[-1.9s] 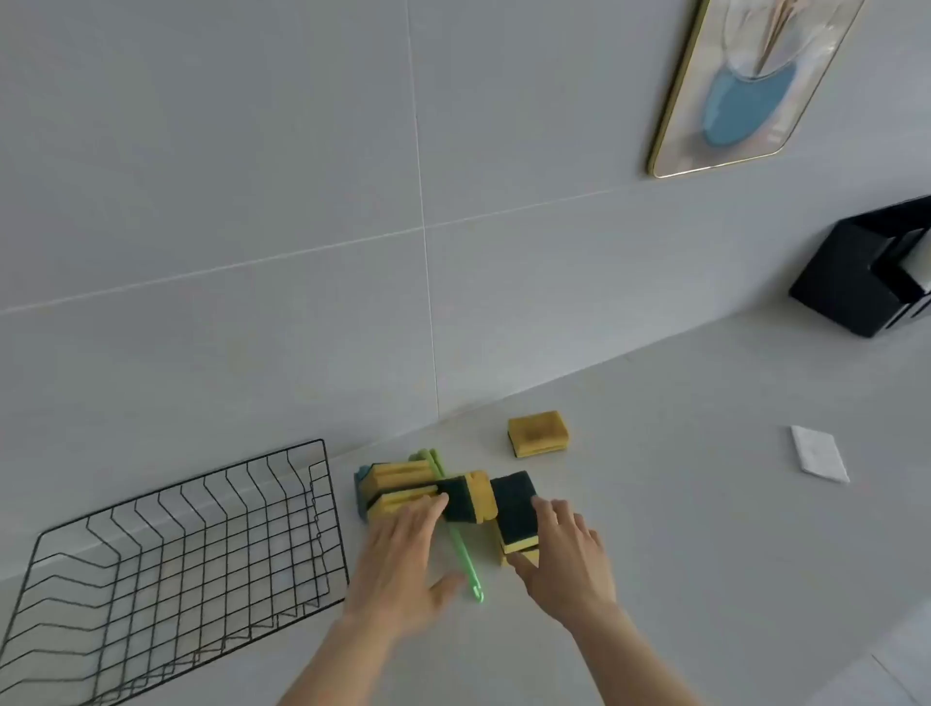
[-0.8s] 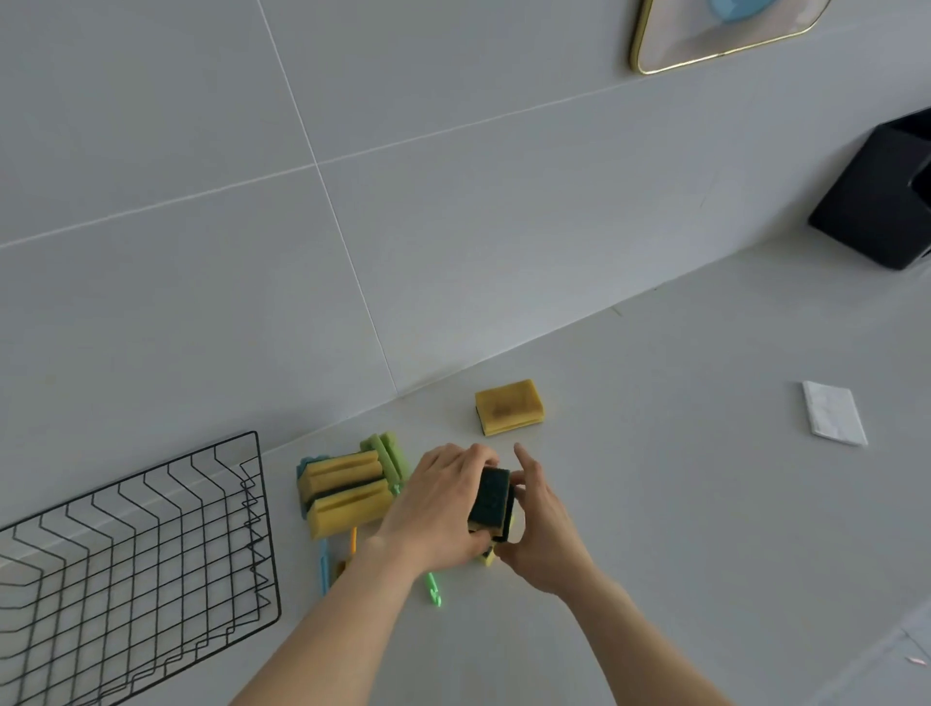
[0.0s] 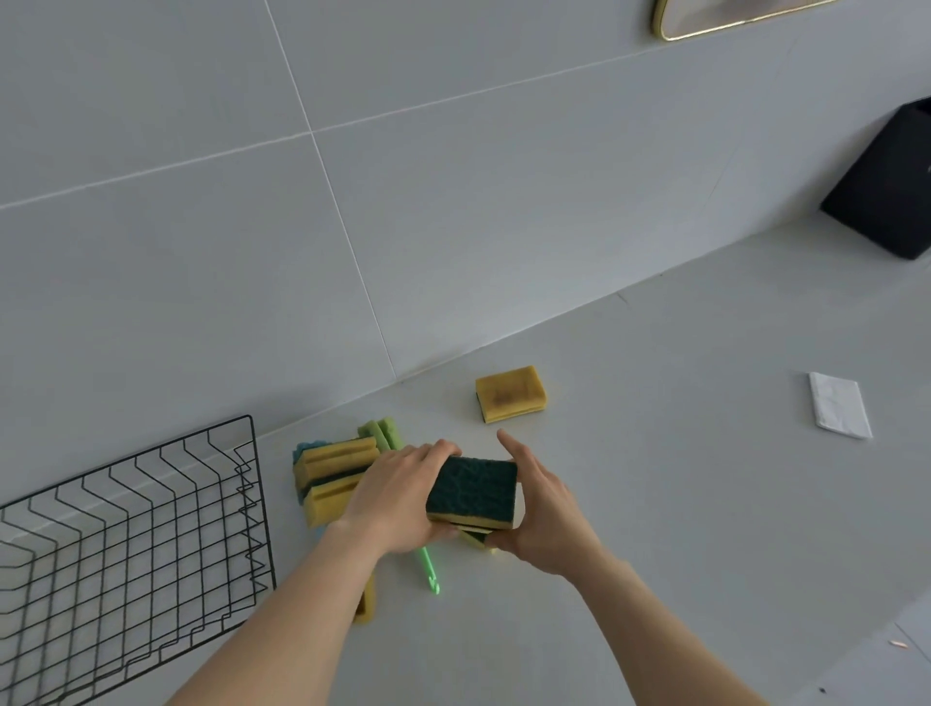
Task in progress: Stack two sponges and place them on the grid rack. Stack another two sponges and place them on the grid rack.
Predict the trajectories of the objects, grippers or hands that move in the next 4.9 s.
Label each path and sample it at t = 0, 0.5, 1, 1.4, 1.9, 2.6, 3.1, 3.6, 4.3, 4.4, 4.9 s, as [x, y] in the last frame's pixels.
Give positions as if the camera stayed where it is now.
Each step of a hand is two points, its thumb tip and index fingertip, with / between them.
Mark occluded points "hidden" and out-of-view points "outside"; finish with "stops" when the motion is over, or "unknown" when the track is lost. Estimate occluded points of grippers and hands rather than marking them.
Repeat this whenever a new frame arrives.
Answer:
yellow and green sponge: [473, 492] [404, 465] [148, 522] [26, 566] [47, 558] [72, 553] [69, 556] [25, 553] [0, 568] stops
yellow and green sponge: [473, 528] [413, 503] [185, 557] [75, 597] [91, 587] [113, 581] [113, 582] [79, 575] [49, 590] stops
left hand: [465, 528]/[459, 453] [393, 519]/[377, 425] [99, 607]/[57, 498] outside outside [6, 606]/outside outside outside [230, 580]/[206, 488] [266, 559]/[238, 469] [343, 518]/[319, 430]
right hand: [480, 538]/[503, 431] [421, 518]/[415, 414] [140, 584]/[106, 473] [4, 622]/outside [28, 593]/[4, 511] [42, 585]/[9, 508] [41, 592]/outside [36, 596]/[47, 509] [322, 542]/[331, 467] [343, 525]/[350, 450] [367, 502]/[346, 424]

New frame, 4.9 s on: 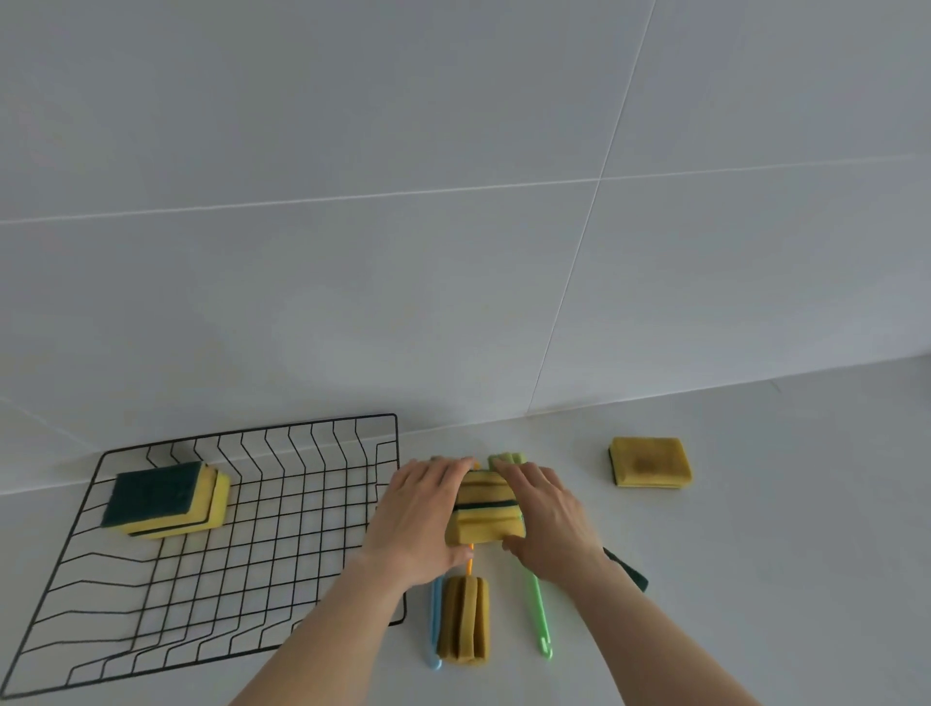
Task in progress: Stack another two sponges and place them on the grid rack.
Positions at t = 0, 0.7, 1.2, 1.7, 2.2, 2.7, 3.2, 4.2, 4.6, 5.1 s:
yellow and green sponge: [484, 489] [481, 537] [479, 562] [414, 517] [261, 509] [265, 481] [256, 483] [239, 479] [235, 480] [243, 480]
yellow and green sponge: [486, 524] [474, 583] [477, 607] [412, 565] [267, 551] [275, 514] [266, 515] [252, 512] [248, 513] [259, 510]
left hand: [480, 550]/[474, 453] [467, 586]/[472, 495] [469, 613]/[474, 519] [398, 580]/[398, 481] [248, 561]/[242, 473] [256, 525]/[252, 447] [246, 527]/[241, 453] [227, 525]/[228, 446] [224, 528]/[224, 445] [249, 540]/[235, 453]
right hand: [499, 538]/[496, 452] [491, 585]/[491, 509] [488, 611]/[477, 528] [422, 568]/[405, 478] [273, 547]/[245, 474] [282, 508]/[258, 451] [278, 508]/[254, 454] [258, 515]/[247, 443] [259, 516]/[252, 441] [286, 532]/[325, 451]

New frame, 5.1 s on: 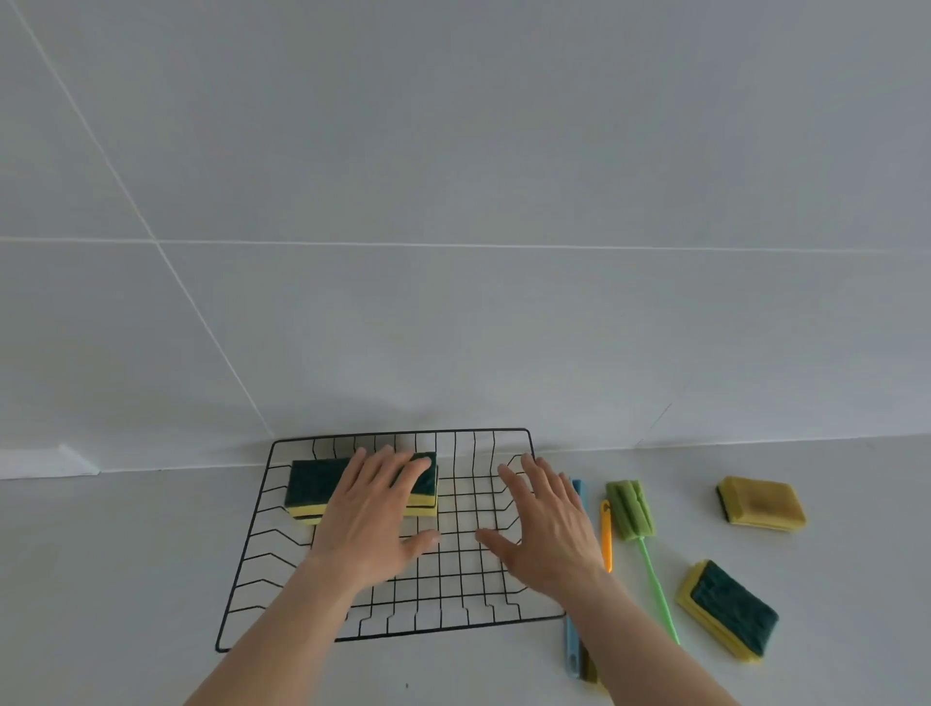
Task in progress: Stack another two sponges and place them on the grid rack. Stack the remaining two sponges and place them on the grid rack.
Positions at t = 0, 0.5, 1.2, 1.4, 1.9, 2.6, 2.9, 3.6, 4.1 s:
yellow and green sponge: [729, 609] [729, 609] [729, 609] [729, 609] [733, 609] [773, 632] [760, 636] [736, 636] [734, 638]
stained yellow and green sponge: [761, 504] [761, 504] [761, 504] [761, 504] [742, 522] [774, 602] [765, 602] [741, 602] [739, 606]
left hand: [445, 531]/[428, 452] [584, 579]/[563, 492] [747, 626]/[751, 543] [728, 636]/[756, 558] [740, 641]/[739, 564] [775, 641]/[763, 563] [779, 642]/[755, 564] [741, 640]/[732, 568] [735, 638]/[730, 568]
right hand: [477, 527]/[503, 458] [623, 574]/[649, 498] [789, 572]/[801, 528] [776, 546]/[786, 496] [755, 545]/[753, 497] [785, 541]/[773, 556] [787, 647]/[766, 564] [762, 639]/[750, 566] [764, 644]/[749, 573]

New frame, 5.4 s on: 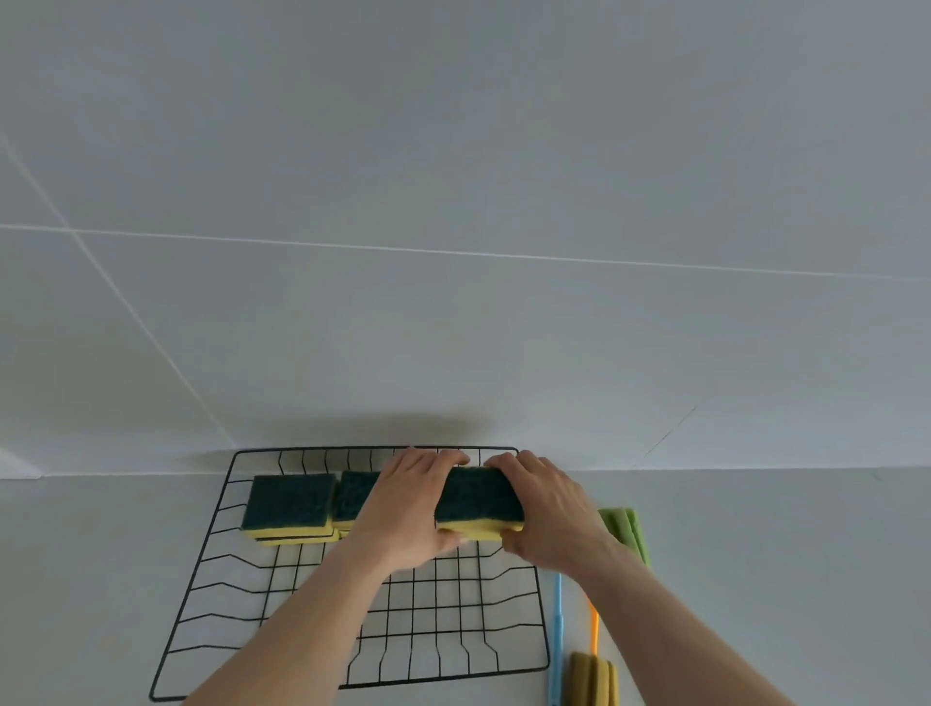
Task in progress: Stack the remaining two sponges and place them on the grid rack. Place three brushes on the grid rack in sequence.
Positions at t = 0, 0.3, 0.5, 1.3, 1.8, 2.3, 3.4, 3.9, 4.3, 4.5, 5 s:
yellow and green sponge: [480, 533] [458, 529] stops
stained yellow and green sponge: [479, 498] [456, 494] [450, 500] [447, 502] [449, 499] stops
green sponge brush: hidden hidden hidden hidden hidden hidden [648, 599] [649, 598] [665, 551] [598, 542] [387, 577]
yellow sponge brush with orange handle: [594, 643] [594, 643] [594, 643] [594, 643] [594, 643] [594, 643] [594, 643] [619, 625] [663, 624] [588, 601] [337, 640]
left hand: [470, 539]/[467, 457] [452, 535]/[444, 457] [441, 536]/[440, 463] [440, 538]/[435, 466] [437, 533]/[440, 460] [456, 529]/[448, 447] [655, 671]/[616, 610] outside/[617, 639] [623, 654]/[644, 599] [544, 636]/[572, 599] [298, 662]/[303, 638]
right hand: [500, 535]/[487, 465] [477, 525]/[461, 458] [468, 531]/[456, 466] [468, 530]/[455, 470] [470, 527]/[454, 451] [476, 532]/[488, 455] [652, 628]/[658, 608] [663, 642]/[654, 614] [700, 591]/[687, 569] [648, 578]/[627, 552] [441, 582]/[414, 560]

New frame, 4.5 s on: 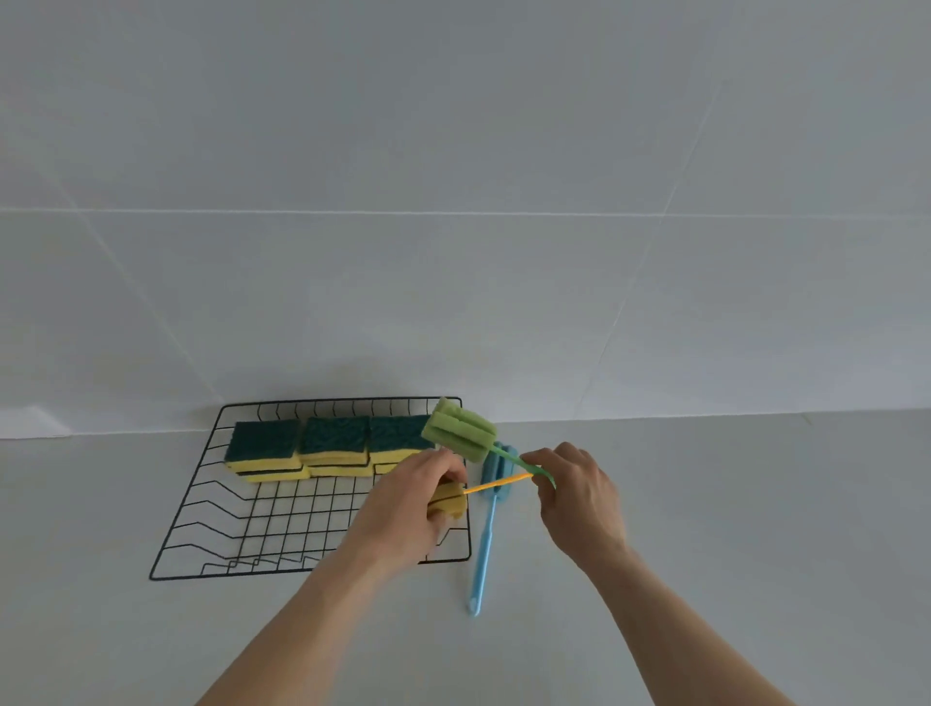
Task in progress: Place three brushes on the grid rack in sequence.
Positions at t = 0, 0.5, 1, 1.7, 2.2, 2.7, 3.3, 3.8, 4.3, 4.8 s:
green sponge brush: [502, 453] [334, 486] [320, 496] [293, 500] [297, 497] [295, 505] [308, 504] stops
yellow sponge brush with orange handle: [480, 488] [293, 530] [286, 540] [297, 539] stops
blue sponge brush: [490, 517] [490, 517] [490, 517] [490, 517] [490, 517] [490, 517] [490, 517] [490, 517] [510, 513] [541, 497]
left hand: [448, 519]/[464, 483] [256, 546]/[256, 523] [250, 545]/[250, 525] [240, 519]/[249, 498] [233, 532]/[253, 495] [239, 514]/[250, 493] [326, 503]/[328, 488] [500, 526]/[499, 496] [516, 542]/[513, 522] [526, 507]/[539, 498]
right hand: [543, 479]/[526, 459] [374, 489]/[352, 473] [350, 498]/[333, 485] [327, 500]/[315, 481] [333, 505]/[327, 486] [329, 505]/[327, 492] [423, 508]/[416, 496] [545, 532]/[541, 515] [572, 526]/[566, 503] [575, 519]/[567, 473]

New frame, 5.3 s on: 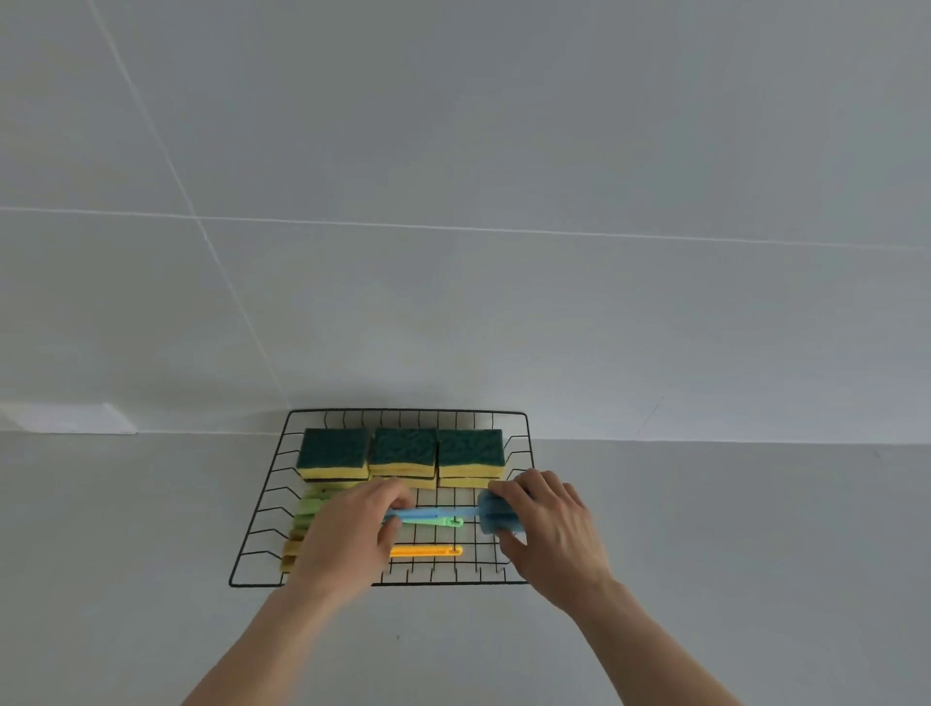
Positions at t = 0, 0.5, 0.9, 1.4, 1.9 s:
blue sponge brush: [457, 511] [383, 524] [378, 525] stops
left hand: [403, 526]/[413, 509] [310, 528]/[323, 518] [311, 544]/[322, 527] [323, 539]/[330, 524] [316, 534]/[326, 514]
right hand: [496, 532]/[492, 492] [411, 542]/[413, 507] [398, 547]/[404, 507] [413, 541]/[410, 515] [404, 532]/[404, 517]

